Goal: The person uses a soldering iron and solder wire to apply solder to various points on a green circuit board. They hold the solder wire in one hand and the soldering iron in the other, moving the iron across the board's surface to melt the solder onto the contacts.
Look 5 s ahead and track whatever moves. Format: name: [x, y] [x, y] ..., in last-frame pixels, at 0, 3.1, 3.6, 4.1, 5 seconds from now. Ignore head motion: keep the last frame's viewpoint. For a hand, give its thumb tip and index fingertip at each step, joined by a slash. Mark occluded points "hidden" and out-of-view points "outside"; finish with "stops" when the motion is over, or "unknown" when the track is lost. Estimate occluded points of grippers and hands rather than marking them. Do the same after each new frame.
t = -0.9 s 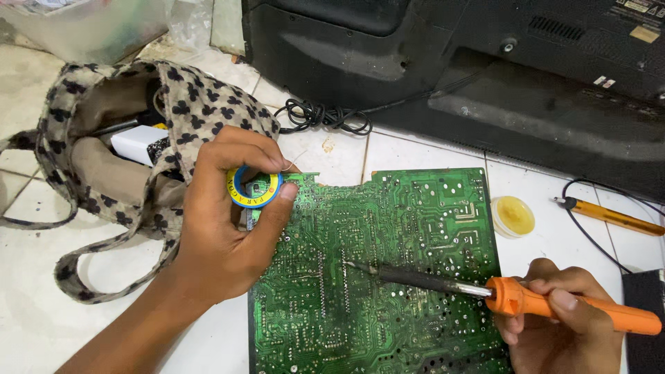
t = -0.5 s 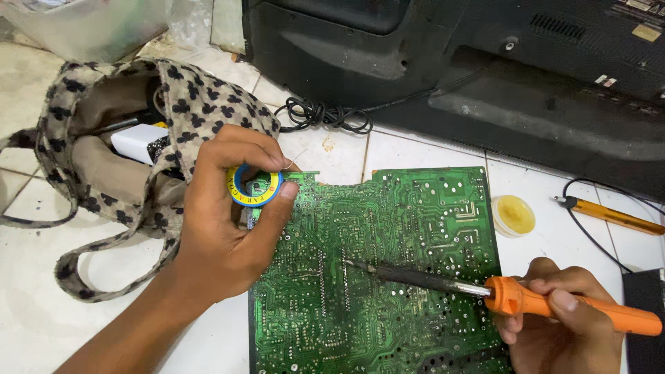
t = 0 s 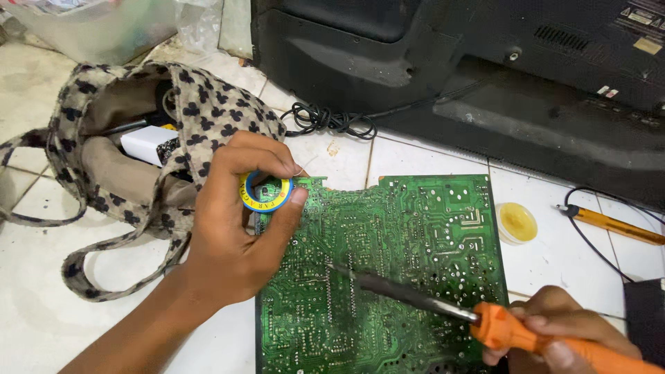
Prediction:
orange-handled soldering iron: [494, 325] outside outside outside outside
blue and yellow solder wire spool: [265, 188] [276, 213] [279, 214] [280, 231] [263, 322]
green circuit board: [383, 285] [399, 293] [402, 300] stops
left hand: [297, 187]/[285, 172] [300, 215]/[290, 176] [302, 230]/[302, 190] [302, 258]/[295, 202] [295, 341]/[257, 299]
right hand: [544, 347]/[526, 322] outside [522, 373]/outside outside outside

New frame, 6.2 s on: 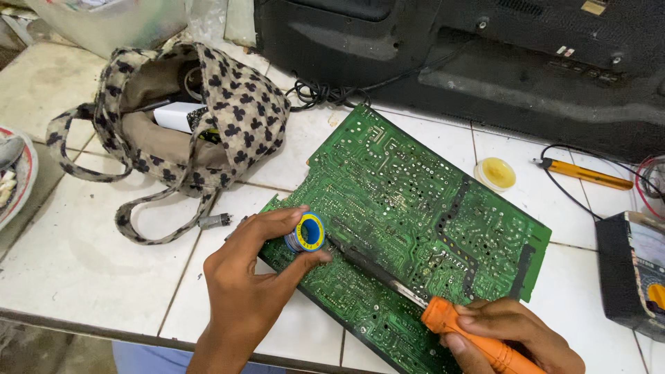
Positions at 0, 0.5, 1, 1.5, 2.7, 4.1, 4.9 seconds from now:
orange-handled soldering iron: [439, 315] [475, 306] [433, 327] [466, 331] [452, 295] stops
blue and yellow solder wire spool: [306, 233] [308, 312] outside outside [240, 256] [244, 257] [263, 262]
left hand: [332, 252]/[298, 224] [348, 347]/[294, 297] outside outside [279, 240]/[268, 234] [282, 243]/[270, 238] [297, 247]/[288, 245]
right hand: [446, 330]/[464, 320] outside/[473, 337] outside outside [474, 310]/[481, 300] [471, 313]/[477, 304] [472, 315]/[477, 305]

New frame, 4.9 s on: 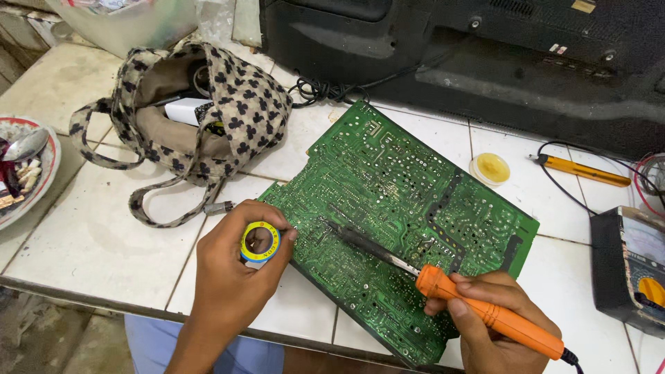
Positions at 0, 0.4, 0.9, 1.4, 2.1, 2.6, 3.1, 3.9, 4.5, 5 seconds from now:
blue and yellow solder wire spool: [260, 243] [263, 251] [265, 247] [265, 248] [272, 247] [283, 243] [291, 241] [231, 234] [225, 246] [226, 248]
left hand: [292, 232]/[283, 229] [296, 239]/[287, 234] [297, 236]/[289, 233] [300, 237]/[290, 233] [302, 235]/[294, 232] [309, 232]/[304, 230] [315, 230]/[311, 227] [261, 207]/[247, 212] [255, 223]/[240, 227] [255, 224]/[241, 228]
right hand: [455, 298]/[459, 288] [458, 302]/[464, 293] [460, 301]/[466, 292] [460, 300]/[466, 292] [460, 301]/[464, 294] [456, 301]/[462, 292] [456, 301]/[462, 292] [449, 297]/[454, 290] [441, 303]/[448, 291] [449, 304]/[454, 294]

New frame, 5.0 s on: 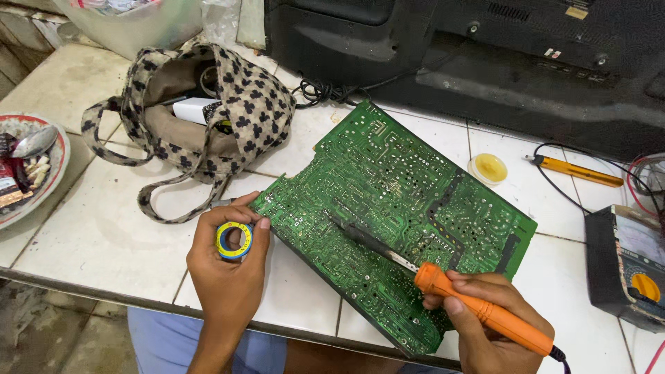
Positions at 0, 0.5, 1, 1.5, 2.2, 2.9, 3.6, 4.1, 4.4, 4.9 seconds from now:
orange-handled soldering iron: [431, 278] [432, 277] [430, 276] [438, 283] [430, 280] [425, 276] [422, 276] [429, 281] [436, 286] [443, 288]
right hand: [450, 297]/[455, 287] [453, 292]/[456, 284] [450, 293]/[455, 285] [458, 299]/[464, 291] [448, 299]/[452, 289] [442, 296]/[447, 285] [440, 297]/[445, 284] [448, 300]/[454, 292] [454, 306]/[459, 295] [463, 305]/[467, 296]

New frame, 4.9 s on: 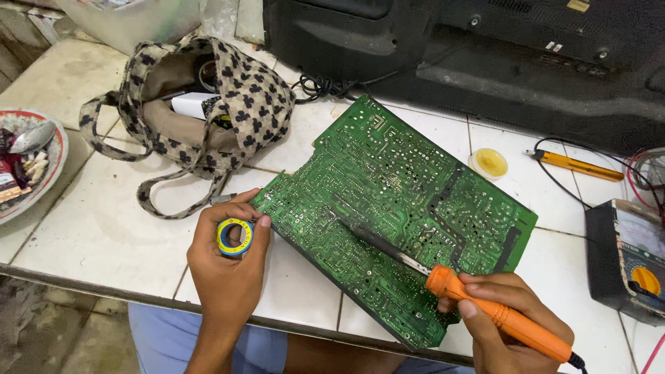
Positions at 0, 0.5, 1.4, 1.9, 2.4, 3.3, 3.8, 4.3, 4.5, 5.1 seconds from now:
blue and yellow solder wire spool: [234, 237] [234, 237] [281, 244] [335, 330] [348, 349] [261, 233] [264, 222] [251, 220] [250, 219] [262, 220]
left hand: [262, 217]/[250, 219] [262, 216]/[248, 219] [314, 228]/[306, 217] [373, 328]/[351, 309] [359, 337]/[370, 340] [289, 227]/[280, 205] [287, 212]/[280, 198] [275, 210]/[263, 194] [273, 210]/[261, 194] [285, 211]/[272, 194]
right hand: [463, 299]/[468, 290] [468, 310]/[473, 299] [467, 310]/[473, 299] [433, 355]/[435, 339] [419, 356]/[436, 333] [460, 304]/[458, 297] [460, 297]/[463, 295] [459, 298]/[461, 293] [456, 298]/[460, 295] [456, 301]/[462, 300]

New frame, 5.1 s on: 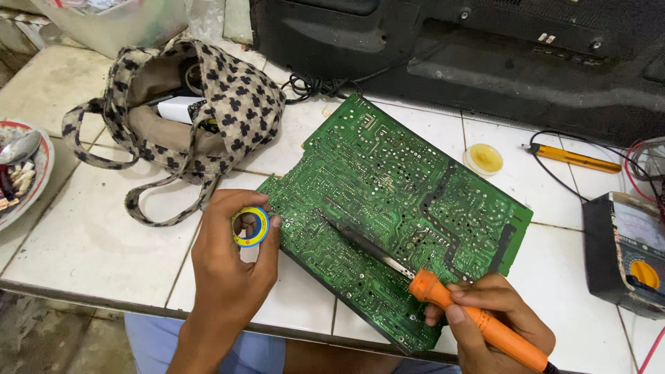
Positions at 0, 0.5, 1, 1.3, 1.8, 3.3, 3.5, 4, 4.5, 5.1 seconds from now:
orange-handled soldering iron: [427, 287] [437, 292] [440, 295] [439, 294] [440, 292] [434, 293] [431, 291] [430, 289] [442, 298] [447, 299]
blue and yellow solder wire spool: [249, 226] [261, 226] [268, 228] [270, 228] [279, 227] [288, 225] [288, 224] [276, 224] [285, 231] [301, 228]
left hand: [273, 216]/[259, 200] [283, 218]/[272, 201] [289, 220]/[279, 204] [291, 220]/[282, 201] [300, 221]/[292, 202] [306, 222]/[299, 196] [305, 221]/[298, 194] [295, 218]/[281, 197] [304, 225]/[295, 205] [317, 229]/[310, 201]
right hand: [450, 303]/[456, 301] [459, 312]/[464, 303] [460, 313]/[468, 305] [461, 314]/[467, 303] [464, 310]/[471, 305] [457, 312]/[464, 305] [455, 307]/[460, 303] [454, 307]/[460, 303] [464, 317]/[469, 310] [472, 321]/[478, 313]

